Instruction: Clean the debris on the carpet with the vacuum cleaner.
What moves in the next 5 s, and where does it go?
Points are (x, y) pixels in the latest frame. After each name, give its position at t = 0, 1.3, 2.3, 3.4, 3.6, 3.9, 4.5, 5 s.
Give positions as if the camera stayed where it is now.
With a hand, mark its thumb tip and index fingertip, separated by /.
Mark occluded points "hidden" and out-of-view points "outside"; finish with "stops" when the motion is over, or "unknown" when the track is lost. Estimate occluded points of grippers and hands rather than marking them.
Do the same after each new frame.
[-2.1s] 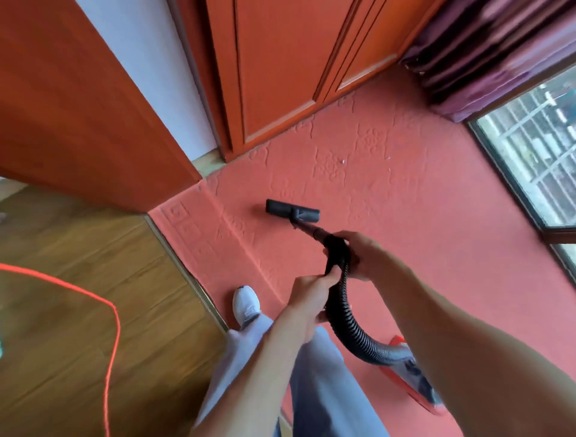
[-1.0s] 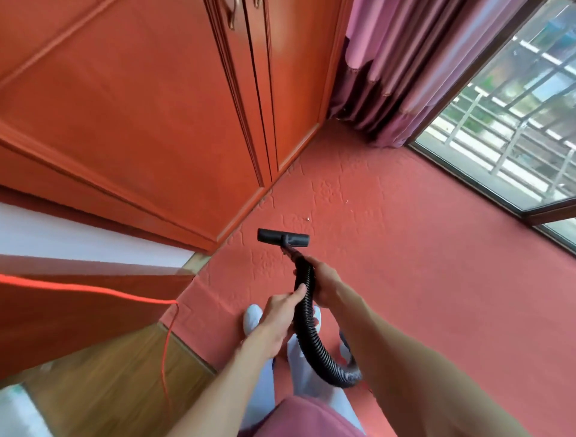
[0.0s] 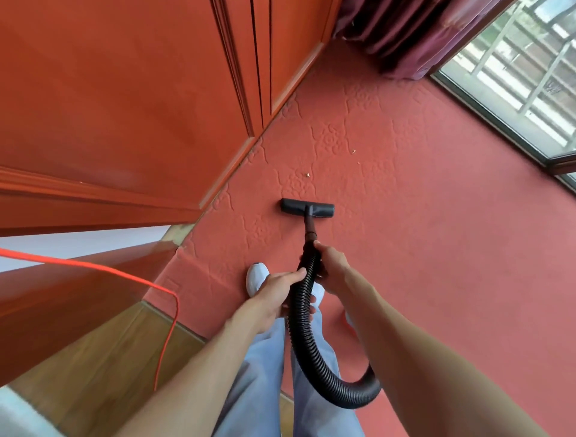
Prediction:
red canister vacuum cleaner with black hose and nozzle: (308, 268) (307, 236) (332, 226) (385, 227) (398, 234) (399, 232) (444, 208) (446, 128)
left hand: (307, 271)/(312, 287) (309, 241)/(311, 255) (328, 231)/(326, 237) (388, 235)/(376, 237) (406, 238)/(392, 240) (405, 233)/(391, 243) (452, 216)/(449, 226) (453, 123)/(453, 134)
right hand: (310, 243)/(305, 253) (308, 218)/(306, 224) (339, 210)/(335, 214) (389, 213)/(377, 217) (402, 223)/(389, 229) (404, 218)/(397, 222) (445, 195)/(425, 201) (449, 119)/(438, 121)

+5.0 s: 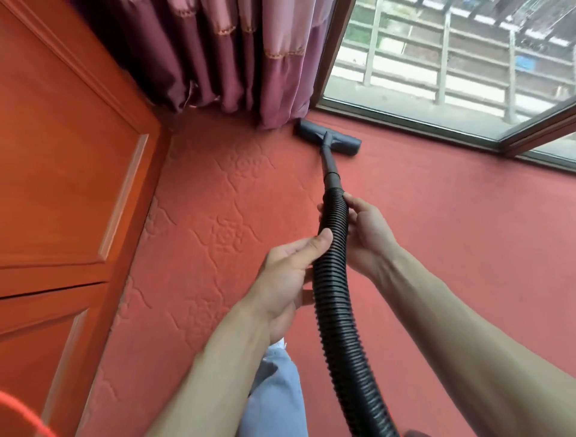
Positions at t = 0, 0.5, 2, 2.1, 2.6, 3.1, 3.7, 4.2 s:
red canister vacuum cleaner with black hose and nozzle: (334, 225) (326, 165) (185, 245) (168, 252) (194, 281) (222, 230) (239, 307) (250, 297)
left hand: (333, 234)/(345, 248) (333, 162)/(345, 178) (155, 301)/(195, 270) (135, 303)/(175, 273) (174, 333)/(223, 311) (211, 243)/(232, 246) (264, 345)/(270, 331) (255, 318)/(269, 304)
right hand: (337, 197)/(324, 203) (321, 142)/(319, 152) (165, 198)/(168, 231) (159, 203)/(155, 236) (192, 241)/(193, 257) (200, 193)/(210, 211) (202, 271)/(216, 294) (207, 275)/(232, 281)

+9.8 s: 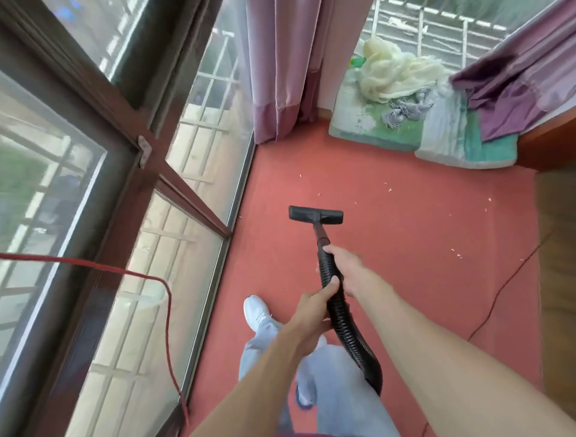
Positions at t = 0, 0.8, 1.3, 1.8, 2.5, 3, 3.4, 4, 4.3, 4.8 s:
red canister vacuum cleaner with black hose and nozzle: (330, 275) (313, 234) (310, 229) (320, 241) (322, 233) (322, 245) (325, 249) (328, 246) (327, 254) (332, 263)
left hand: (341, 280)/(347, 299) (314, 234)/(323, 248) (310, 230)/(316, 241) (314, 248)/(319, 253) (322, 236)/(321, 246) (321, 246)/(323, 261) (328, 261)/(334, 262) (340, 253)/(345, 253) (338, 261)/(344, 259) (340, 265)/(346, 265)
right hand: (322, 251)/(324, 261) (306, 220)/(307, 232) (306, 217)/(305, 224) (314, 229)/(311, 237) (321, 216)/(318, 223) (321, 228)/(321, 237) (313, 236)/(312, 244) (311, 240)/(317, 248) (305, 250)/(312, 253) (311, 258)/(320, 261)

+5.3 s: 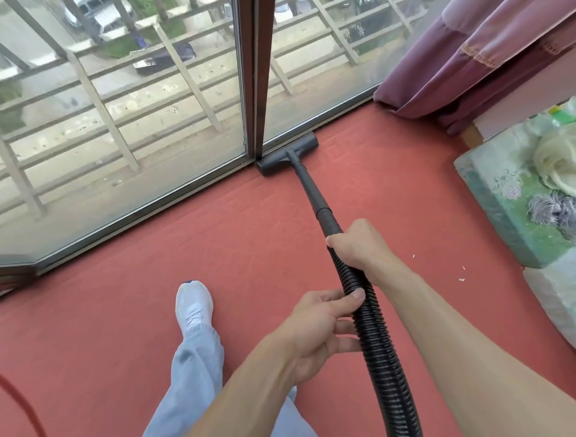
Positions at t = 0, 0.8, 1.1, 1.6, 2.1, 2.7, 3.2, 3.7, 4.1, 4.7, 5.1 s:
red canister vacuum cleaner with black hose and nozzle: (355, 279) (436, 305) (406, 299) (417, 316) (495, 432) (479, 381) (416, 322) (447, 353) (451, 290) (567, 379) (491, 316)
left hand: (366, 297)/(371, 308) (453, 335)/(458, 335) (423, 327)/(425, 335) (435, 330)/(437, 354) outside (504, 403)/(479, 405) (427, 326)/(410, 352) (475, 353)/(429, 363) (460, 287)/(447, 303) outside (510, 315)/(490, 314)
right hand: (332, 240)/(337, 247) (390, 257)/(401, 271) (375, 251)/(378, 273) (390, 266)/(398, 277) (470, 372)/(453, 390) (469, 333)/(449, 337) (430, 291)/(410, 299) (461, 330)/(428, 325) (470, 273)/(444, 275) (568, 360)/(534, 346) (514, 312)/(494, 304)

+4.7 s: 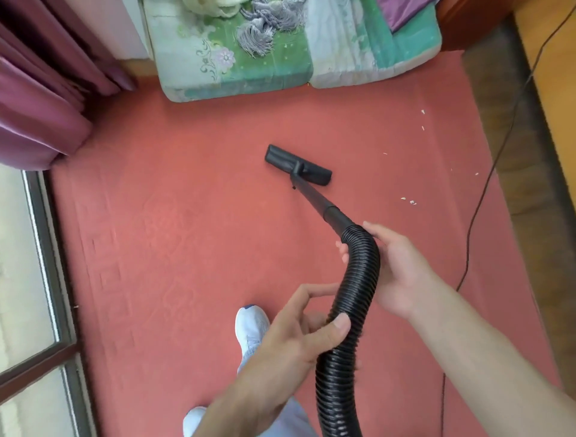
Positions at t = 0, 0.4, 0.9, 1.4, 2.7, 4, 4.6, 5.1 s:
red canister vacuum cleaner with black hose and nozzle: (360, 275) (295, 273) (325, 378) (346, 317) (461, 197) (451, 96) (458, 103) (476, 116)
left hand: (354, 325)/(350, 294) (284, 301)/(289, 285) (285, 431)/(321, 403) (347, 322)/(367, 339) (480, 197)/(482, 188) (480, 102)/(459, 86) (491, 103)/(466, 94) (505, 115)/(485, 108)
right hand: (357, 225)/(338, 237) (306, 226)/(296, 234) (343, 320)/(330, 324) (369, 280)/(359, 288) (465, 175)/(447, 179) (453, 83)/(443, 84) (460, 89)/(449, 92) (475, 100)/(461, 105)

